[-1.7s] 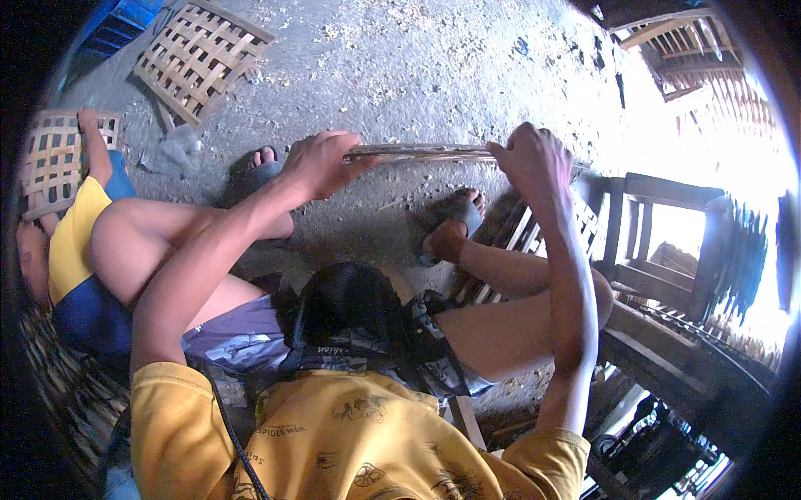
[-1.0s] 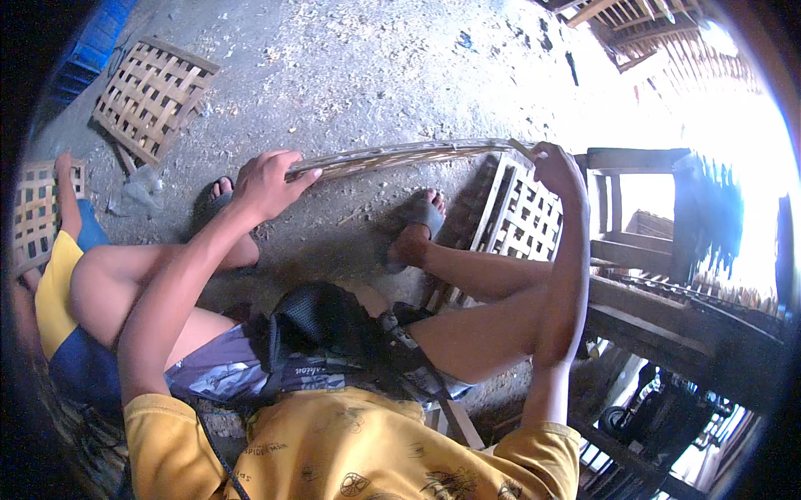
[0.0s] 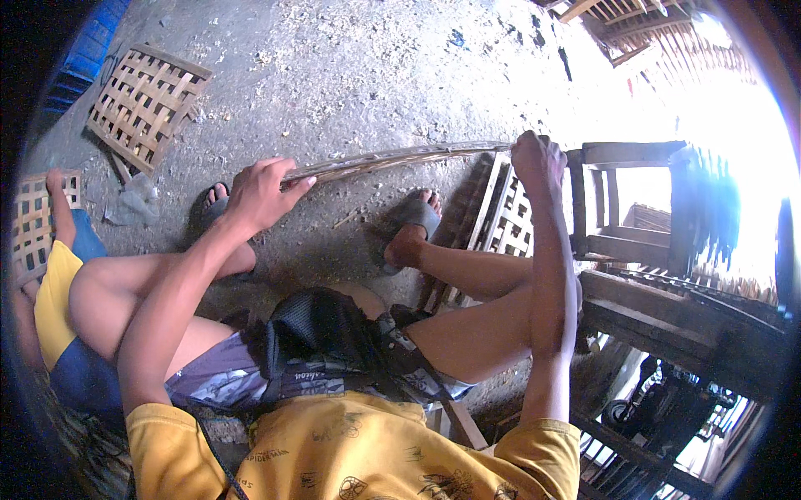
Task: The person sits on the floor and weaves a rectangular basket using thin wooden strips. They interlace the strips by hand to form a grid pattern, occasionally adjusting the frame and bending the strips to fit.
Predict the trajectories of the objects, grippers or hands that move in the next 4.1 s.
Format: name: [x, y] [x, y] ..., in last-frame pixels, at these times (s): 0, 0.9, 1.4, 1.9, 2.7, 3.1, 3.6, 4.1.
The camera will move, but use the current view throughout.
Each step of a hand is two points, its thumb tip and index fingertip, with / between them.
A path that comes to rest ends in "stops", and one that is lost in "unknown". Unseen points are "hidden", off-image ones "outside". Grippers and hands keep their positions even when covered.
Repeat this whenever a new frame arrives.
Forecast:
woven bamboo lattice panel: [403, 156] [387, 159] [402, 159] [398, 159] [392, 164] [393, 167] [387, 165] [366, 175]
left hand: [310, 179]/[290, 173] [307, 183]/[286, 178] [312, 185]/[292, 179] [313, 186]/[293, 179] [312, 185]/[294, 177] [311, 193]/[291, 184] [311, 189]/[291, 183] [327, 196]/[305, 193]
right hand: [523, 143]/[523, 145] [496, 132]/[499, 134] [510, 156]/[513, 155] [518, 150]/[522, 148] [500, 155]/[502, 158] [497, 157]/[498, 163] [486, 157]/[493, 161] [374, 181]/[386, 178]

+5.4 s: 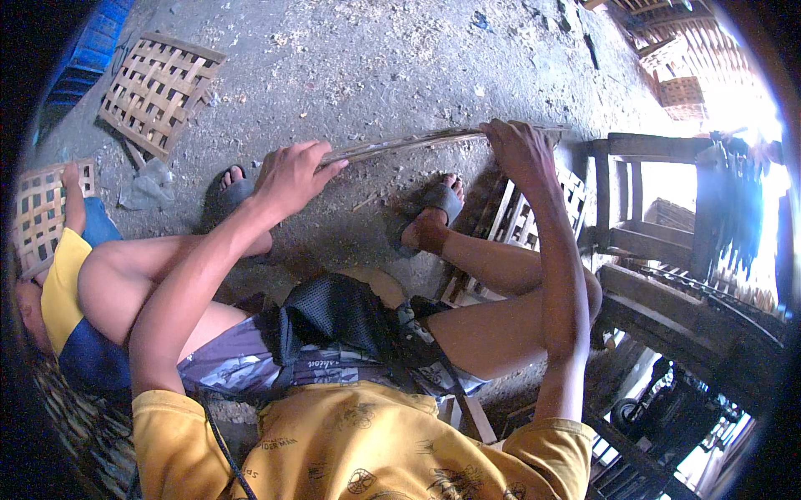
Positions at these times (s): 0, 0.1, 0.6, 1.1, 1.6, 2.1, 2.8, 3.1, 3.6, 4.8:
woven bamboo lattice panel: [419, 140] [421, 138] [421, 138] [426, 141] [430, 138] [439, 139] [411, 137] [433, 140] [428, 141] [425, 144]
left hand: [342, 162]/[324, 153] [341, 160]/[327, 148] [335, 164]/[317, 154] [339, 165]/[324, 157] [344, 164]/[325, 157] [350, 165]/[331, 157] [326, 167]/[307, 162] [346, 164]/[327, 157] [344, 163]/[324, 155] [345, 169]/[328, 158]
right hand: [489, 129]/[496, 130] [496, 126]/[501, 127] [537, 123]/[537, 121] [535, 135]/[531, 128] [491, 160]/[488, 148] [531, 159]/[526, 136] [484, 148]/[474, 131] [535, 147]/[529, 130] [539, 142]/[529, 127] [531, 142]/[523, 137]

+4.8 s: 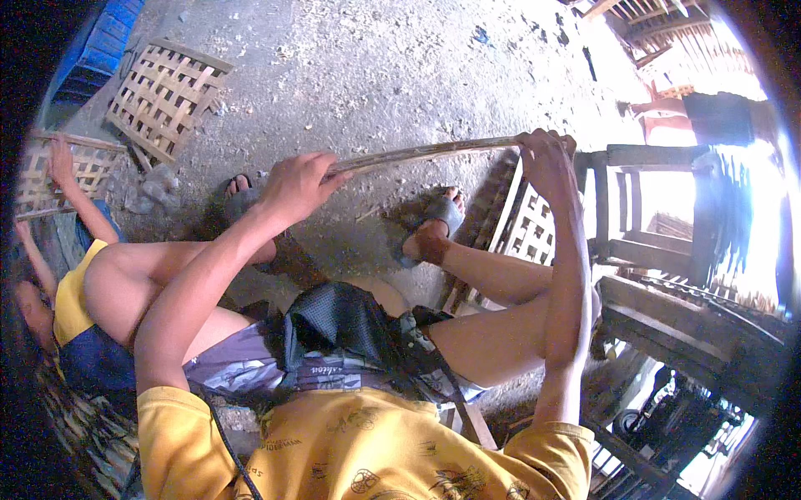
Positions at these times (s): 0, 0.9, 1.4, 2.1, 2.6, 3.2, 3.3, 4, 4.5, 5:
woven bamboo lattice panel: [425, 151] [411, 151] [417, 153] [324, 93] [346, 116] [335, 104] [345, 102] [333, 105] [327, 107] [335, 94]
short flat bamboo stick: hidden hidden [491, 106] outside [417, 24] [394, 57] [390, 61] [372, 89] [366, 91] [423, 68]
left hand: [348, 175]/[332, 165] [337, 171]/[325, 158] [330, 169]/[334, 153] [303, 74]/[293, 42] [384, 136]/[363, 97] [377, 117]/[347, 89] [377, 118]/[350, 90] [357, 120]/[332, 88] [339, 114]/[314, 99] [302, 101]/[280, 97]
right hand: [528, 149]/[520, 144] [450, 151]/[438, 139] [500, 116]/[504, 110] [424, 11]/outside outside/[461, 52] [396, 41]/[430, 92] [411, 34]/[426, 92] [402, 53]/[434, 97] [404, 77]/[407, 84] [434, 41]/[441, 74]

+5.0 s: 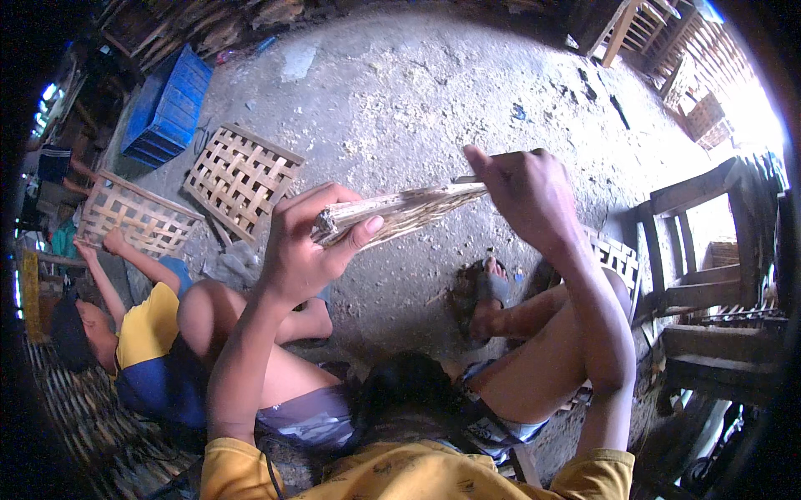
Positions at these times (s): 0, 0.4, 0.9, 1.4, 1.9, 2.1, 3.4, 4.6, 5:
short flat bamboo stick: [466, 180] [456, 184] [444, 189] [433, 193] [422, 200] [441, 192] [454, 212] [470, 193] [471, 189]
left hand: [377, 219]/[361, 213] [399, 230]/[379, 217] [400, 231]/[377, 222] [388, 218]/[371, 211] [391, 223]/[372, 215] [384, 217]/[367, 213] [380, 236]/[360, 218] [362, 223]/[346, 213] [355, 222]/[342, 215]
right hand: [469, 159]/[481, 181] [422, 197]/[470, 205] [421, 213]/[467, 208] [442, 189]/[477, 199] [424, 196]/[457, 203] [451, 185]/[485, 189] [461, 211]/[506, 207] [459, 184]/[503, 199] [459, 185]/[502, 199]

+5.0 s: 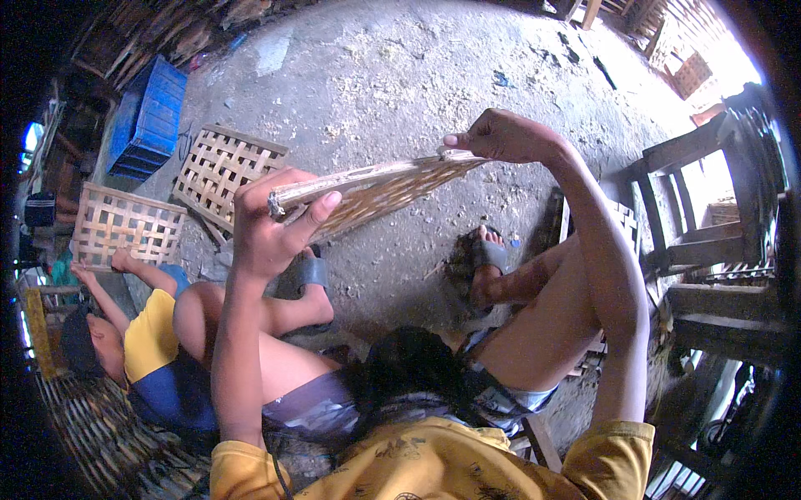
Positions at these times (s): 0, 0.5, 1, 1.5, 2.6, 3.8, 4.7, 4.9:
woven bamboo lattice panel: [373, 194] [375, 197] [378, 193] [377, 196] [397, 202] [393, 199] [397, 195] [398, 193]
short flat bamboo stick: [453, 154] [435, 164] [448, 161] hidden [469, 139] [466, 130] [467, 165] [471, 160]
left hand: [334, 196]/[320, 191] [340, 199]/[325, 194] [339, 199]/[324, 195] [345, 202]/[328, 196] [355, 215]/[336, 206] [359, 211]/[336, 203] [362, 204]/[344, 198] [368, 198]/[347, 195]
right hand: [439, 150]/[487, 161] [438, 159]/[478, 158] [431, 159]/[476, 167] [431, 167]/[467, 160] [462, 146]/[500, 142] [474, 136]/[495, 144] [465, 161]/[491, 174] [476, 153]/[501, 164]

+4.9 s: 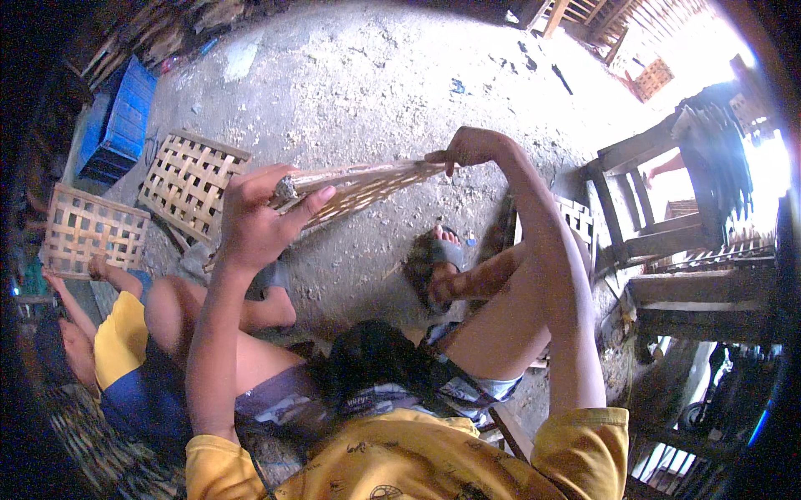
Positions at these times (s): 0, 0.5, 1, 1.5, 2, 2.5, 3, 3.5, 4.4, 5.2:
woven bamboo lattice panel: [357, 190] [334, 196] [326, 189] [330, 186] [332, 191] [337, 193] [340, 194] [357, 190] [301, 196] [298, 200]
short flat bamboo stick: [426, 161] [435, 151] [442, 143] [454, 158] [452, 163] [450, 169] hidden hidden hidden hidden
left hand: [329, 190]/[309, 188] [289, 180]/[278, 172] [269, 179]/[263, 172] [265, 180]/[254, 179] [268, 190]/[253, 190] [272, 190]/[258, 191] [270, 193]/[256, 194] [304, 194]/[288, 192] [191, 212]/[194, 210] [191, 216]/[197, 220]
right hand: [431, 154]/[455, 165] [457, 150]/[474, 165] [449, 147]/[462, 161] [454, 159]/[470, 174] [436, 160]/[451, 173] [454, 165]/[470, 175] [457, 170]/[476, 175] [464, 170]/[486, 163] [437, 164]/[443, 177] [425, 152]/[424, 146]

